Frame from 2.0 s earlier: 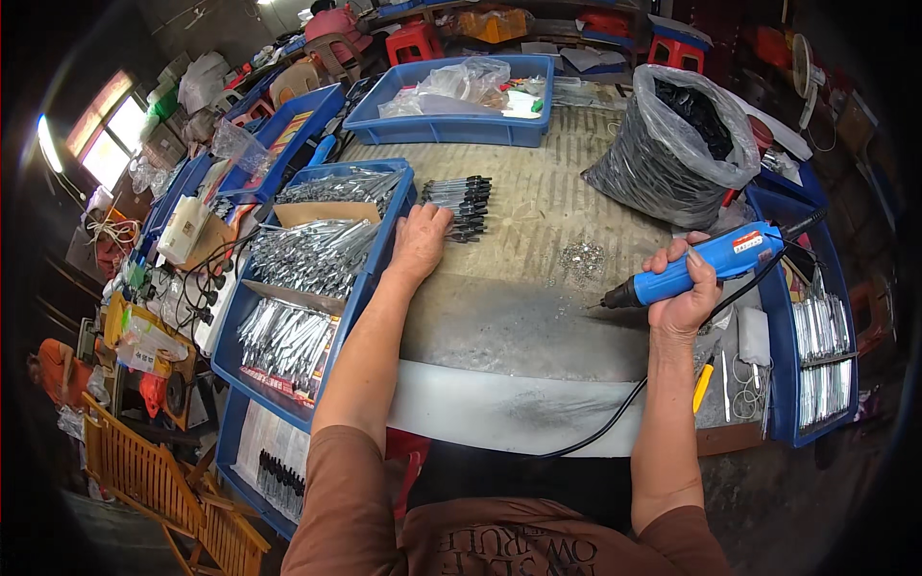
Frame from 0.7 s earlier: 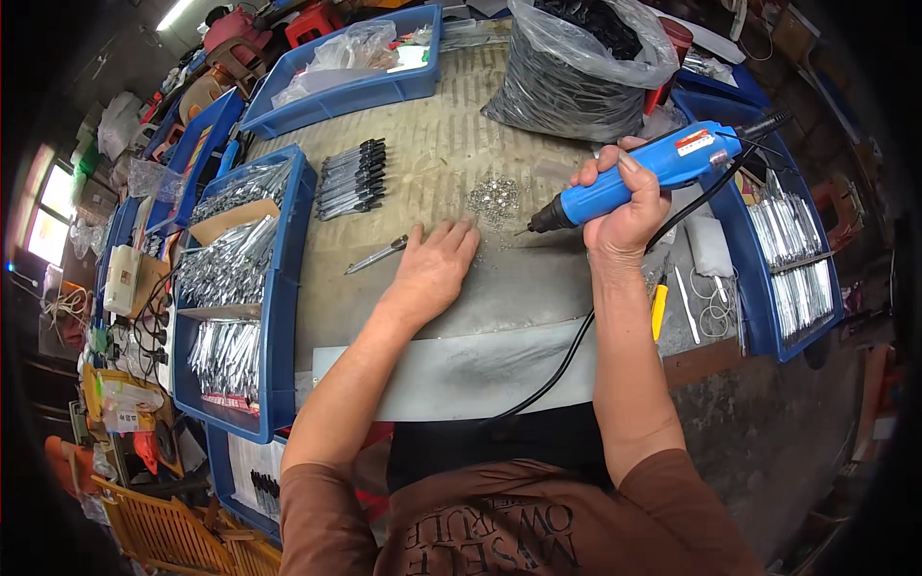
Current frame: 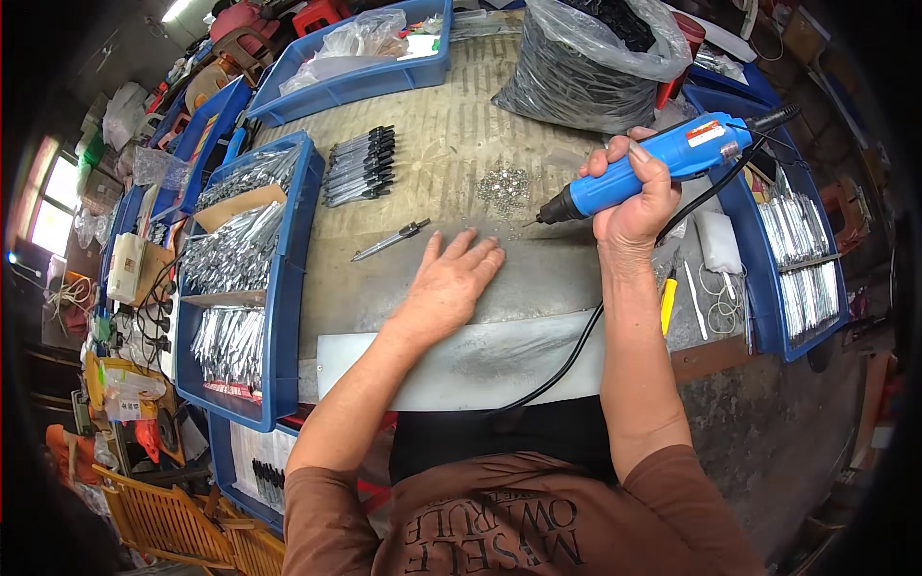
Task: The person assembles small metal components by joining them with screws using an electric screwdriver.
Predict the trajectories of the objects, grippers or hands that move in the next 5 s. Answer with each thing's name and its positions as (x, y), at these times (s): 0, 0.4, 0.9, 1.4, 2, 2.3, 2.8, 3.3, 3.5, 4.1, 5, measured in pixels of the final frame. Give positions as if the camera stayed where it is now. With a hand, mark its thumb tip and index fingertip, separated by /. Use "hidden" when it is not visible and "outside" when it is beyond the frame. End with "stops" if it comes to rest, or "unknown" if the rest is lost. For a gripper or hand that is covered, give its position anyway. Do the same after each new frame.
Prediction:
blue electric screwdriver: (658, 164) (658, 164) (657, 163) (654, 164) (649, 167) (644, 166) (606, 169) (562, 174) (543, 172) (517, 173) (552, 173)
metal drawing compass with black head: (390, 240) (396, 237) (396, 241) (446, 273) (450, 276) stops
left hand: (468, 276)/(496, 252) (397, 248)/(416, 220) (402, 240)/(401, 228) (448, 275)/(446, 264) (453, 277)/(448, 268) (452, 276)/(449, 267) (455, 279)/(450, 270) (463, 279)/(455, 272) stops

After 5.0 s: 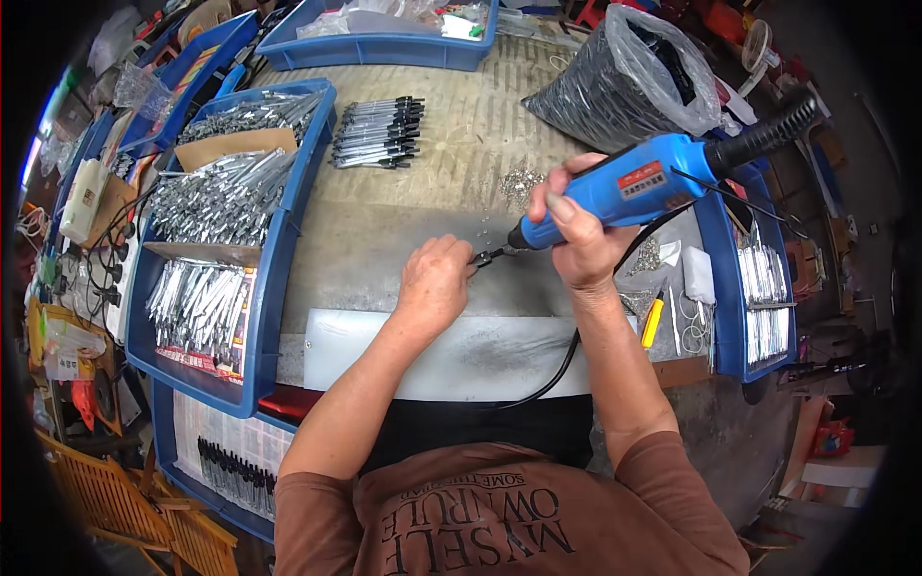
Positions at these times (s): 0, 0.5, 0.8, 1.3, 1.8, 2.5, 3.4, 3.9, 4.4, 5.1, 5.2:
blue electric screwdriver: (617, 192) (640, 200) (641, 200) (638, 198) (641, 196) (625, 179) (570, 149) (496, 116) (625, 164) (648, 197) (650, 196)
metal drawing compass with black head: (467, 266) (460, 243) (460, 243) (456, 237) (458, 241) (460, 241) (464, 244) (464, 244) (446, 240) (417, 302) (417, 302)
left hand: (467, 267)/(466, 261) (462, 243)/(459, 238) (461, 245)/(458, 241) (457, 239)/(451, 235) (456, 242)/(452, 237) (461, 242)/(457, 240) (469, 246)/(464, 246) (464, 243)/(466, 244) (450, 239)/(447, 235) (399, 246)/(402, 238) (383, 199)/(384, 193)
right hand: (551, 198)/(569, 157) (604, 195)/(614, 168) (604, 194)/(612, 169) (602, 194)/(608, 166) (605, 193)/(610, 165) (585, 179)/(589, 151) (527, 158)/(535, 131) (458, 147)/(468, 128) (577, 166)/(587, 134) (624, 188)/(626, 166) (626, 188)/(628, 166)

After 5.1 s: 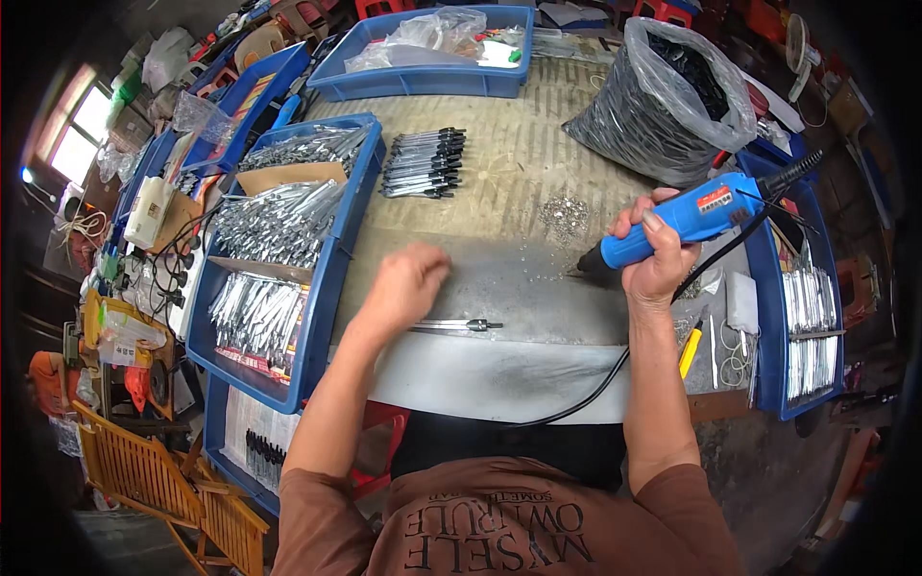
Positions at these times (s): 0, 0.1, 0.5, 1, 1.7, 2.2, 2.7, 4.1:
metal drawing compass with black head: hidden hidden hidden (420, 193) (473, 261) stops
left hand: (441, 271)/(444, 264) (426, 227)/(428, 221) (420, 190)/(422, 178) (424, 190)/(425, 180) (472, 267)/(467, 266) outside (244, 564)/outside (215, 534)/outside

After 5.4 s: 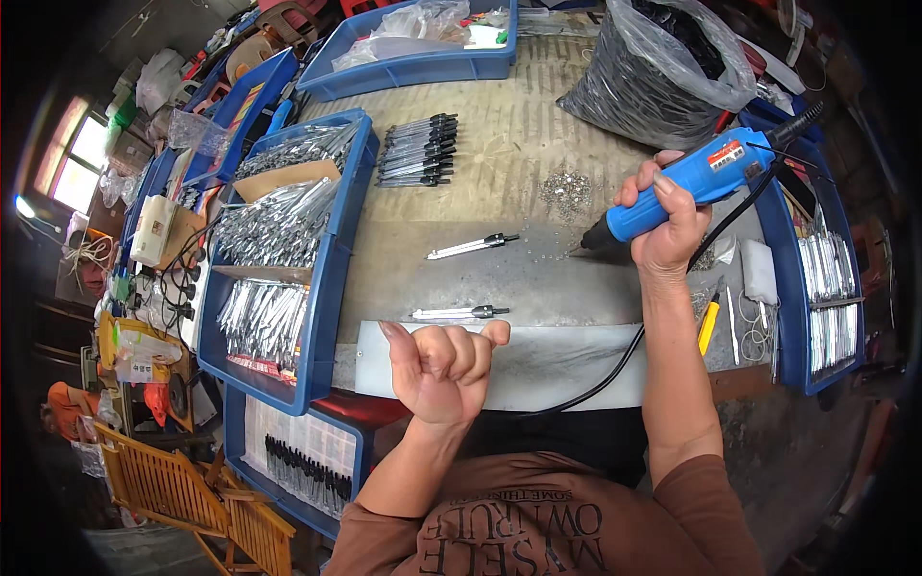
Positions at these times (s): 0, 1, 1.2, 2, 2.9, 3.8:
left hand: (377, 319)/(432, 375) (390, 310)/(439, 362) (390, 309)/(439, 360) (387, 278)/(440, 304) (401, 276)/(458, 282) (407, 281)/(460, 286)

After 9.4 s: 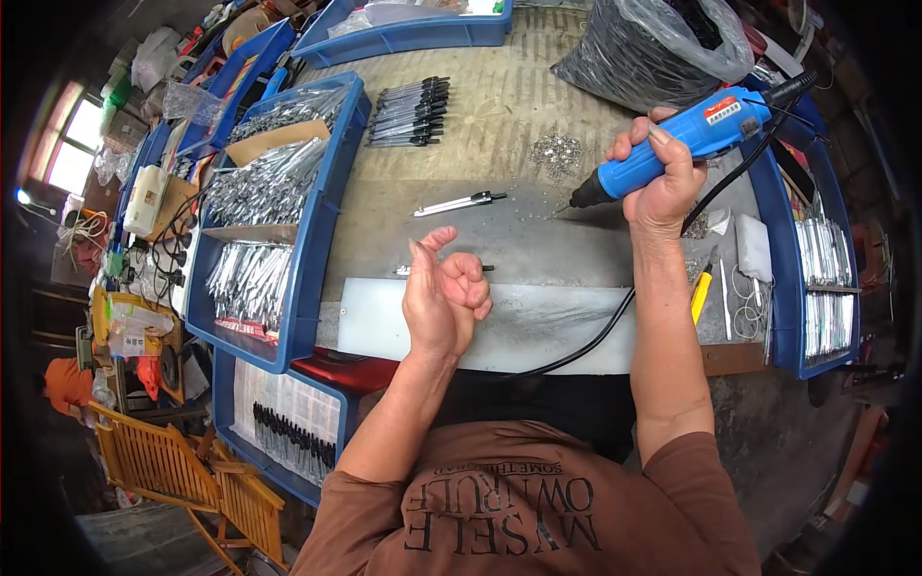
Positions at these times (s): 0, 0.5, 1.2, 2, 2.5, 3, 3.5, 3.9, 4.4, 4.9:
metal drawing compass with black head: (460, 203) (460, 203) (463, 203) (462, 203) (477, 204) (491, 205) stops
left hand: (407, 242)/(455, 231) (406, 241)/(450, 233) (455, 208)/(450, 209) (470, 208)/(466, 195) unknown

